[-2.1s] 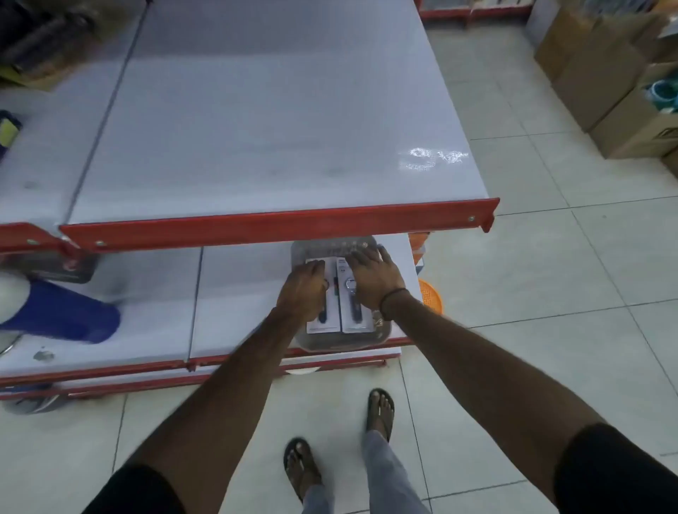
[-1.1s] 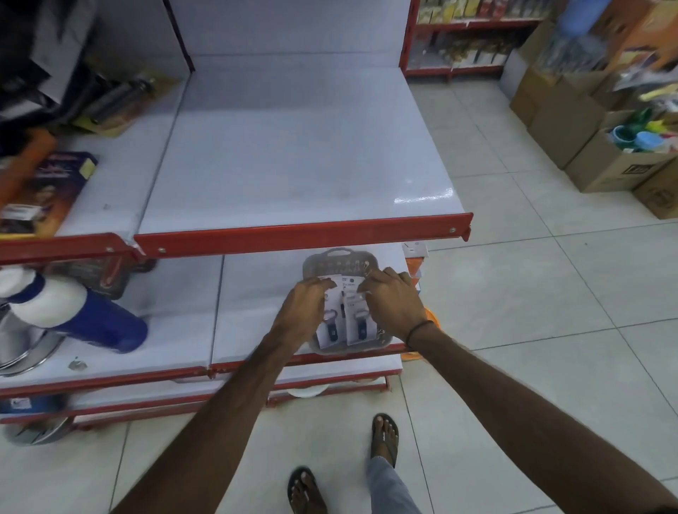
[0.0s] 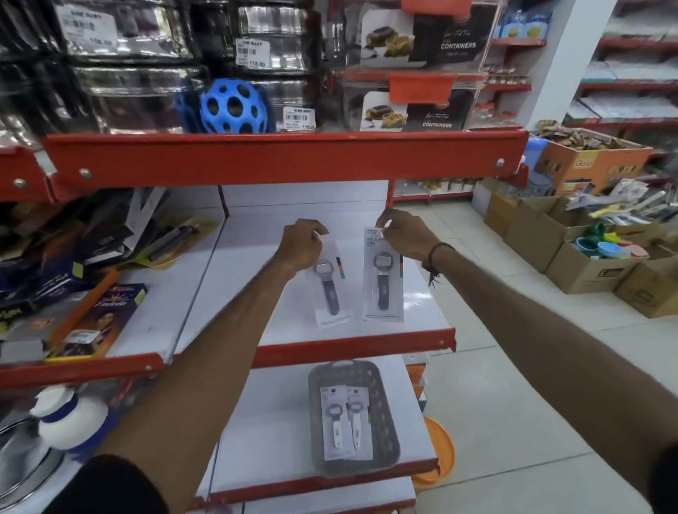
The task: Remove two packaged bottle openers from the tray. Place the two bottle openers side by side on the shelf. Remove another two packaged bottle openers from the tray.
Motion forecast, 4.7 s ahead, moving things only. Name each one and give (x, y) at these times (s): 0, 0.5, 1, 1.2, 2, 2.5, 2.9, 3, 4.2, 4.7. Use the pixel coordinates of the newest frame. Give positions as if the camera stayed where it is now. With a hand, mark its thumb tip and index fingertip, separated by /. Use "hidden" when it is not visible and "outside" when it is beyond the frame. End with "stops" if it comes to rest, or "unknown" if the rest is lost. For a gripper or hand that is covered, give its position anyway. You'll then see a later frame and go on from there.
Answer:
packaged dark-handled bottle opener: (328, 283) (345, 309) (347, 313) stops
packaged dark-handled bottle opener: (383, 276) (385, 302) (386, 308) (380, 309) stops
packaged white-handled bottle opener: (336, 422) (336, 422) (336, 422) (336, 422) (338, 427) (332, 434) (334, 440) (333, 437) (291, 332) (273, 304)
packaged white-handled bottle opener: (358, 421) (358, 421) (358, 421) (358, 421) (356, 424) (354, 434) (358, 438) (358, 435) (345, 318) (320, 302)
left hand: (306, 240)/(324, 237) (334, 277)/(344, 274) (343, 294)/(341, 279) (346, 296)/(345, 276) (347, 402)/(342, 389) (342, 414)/(337, 375) (342, 409)/(338, 374) (339, 398)/(339, 371) (268, 281)/(286, 275) (255, 262)/(272, 261)
right hand: (392, 234)/(377, 234) (384, 270)/(371, 273) (384, 289)/(381, 283) (384, 289)/(378, 277) (366, 418)/(359, 391) (353, 409)/(347, 375) (346, 412)/(345, 381) (348, 403)/(345, 379) (350, 273)/(329, 268) (324, 266)/(305, 263)

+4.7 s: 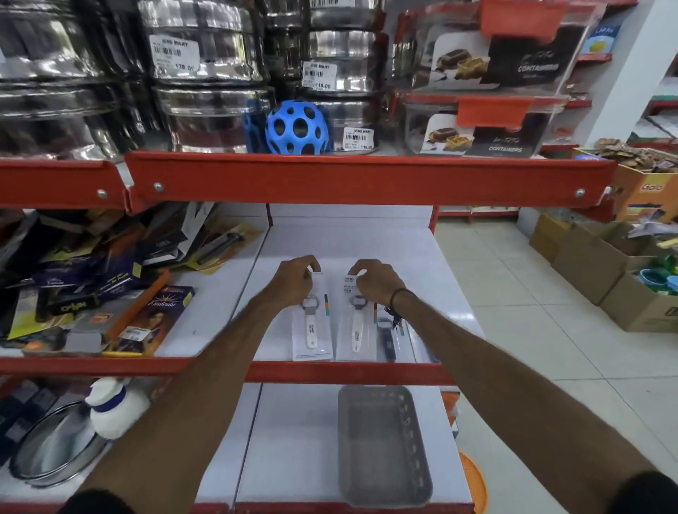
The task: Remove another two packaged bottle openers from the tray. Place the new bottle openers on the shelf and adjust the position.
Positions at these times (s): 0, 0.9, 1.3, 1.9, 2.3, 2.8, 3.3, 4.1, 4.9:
packaged white-handled bottle opener: (311, 317) (306, 339) (302, 344) (299, 346) (305, 346) (318, 346) stops
packaged white-handled bottle opener: (357, 318) (349, 332) (349, 332) (348, 331) (348, 330) (348, 337) stops
left hand: (298, 274)/(314, 275) (321, 349)/(317, 312) (318, 352)/(315, 312) (318, 353)/(315, 314) (325, 348)/(320, 309) (373, 343)/(367, 301) (355, 355)/(351, 314) (400, 354)/(389, 319) (399, 360)/(388, 322)
right hand: (367, 283)/(347, 279) (345, 330)/(348, 313) (345, 346)/(348, 320) (344, 346)/(347, 323) (346, 341)/(350, 311) (402, 338)/(404, 305) (387, 348)/(385, 322) (435, 347)/(428, 315) (427, 348)/(421, 316)

